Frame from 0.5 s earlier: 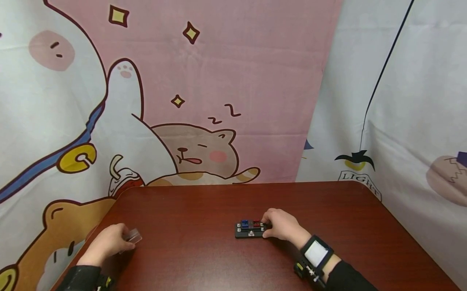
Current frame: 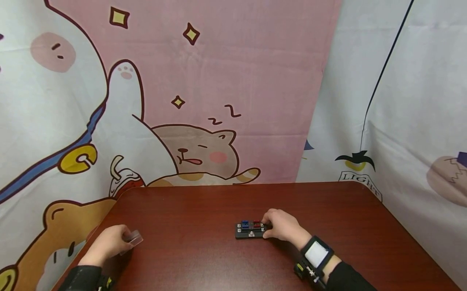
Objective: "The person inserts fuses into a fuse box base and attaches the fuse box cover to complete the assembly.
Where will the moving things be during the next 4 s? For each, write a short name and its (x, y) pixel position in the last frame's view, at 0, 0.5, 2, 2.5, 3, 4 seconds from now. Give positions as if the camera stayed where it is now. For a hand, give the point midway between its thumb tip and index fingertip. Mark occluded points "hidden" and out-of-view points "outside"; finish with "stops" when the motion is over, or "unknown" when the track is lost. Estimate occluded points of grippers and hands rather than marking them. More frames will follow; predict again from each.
clear plastic fuse box cover: (133, 240) (135, 239) (205, 223) (229, 220) (244, 219) (253, 222)
left hand: (126, 245) (130, 243) (204, 227) (229, 221) (245, 220) (253, 225)

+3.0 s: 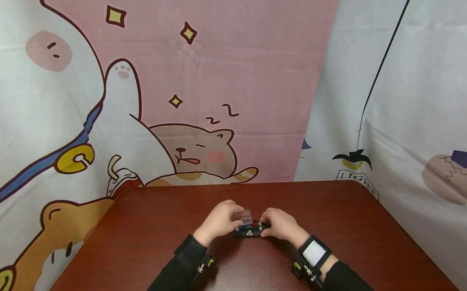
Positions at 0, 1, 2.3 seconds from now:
clear plastic fuse box cover: (242, 218) (251, 221) hidden
left hand: (243, 219) (251, 224) unknown

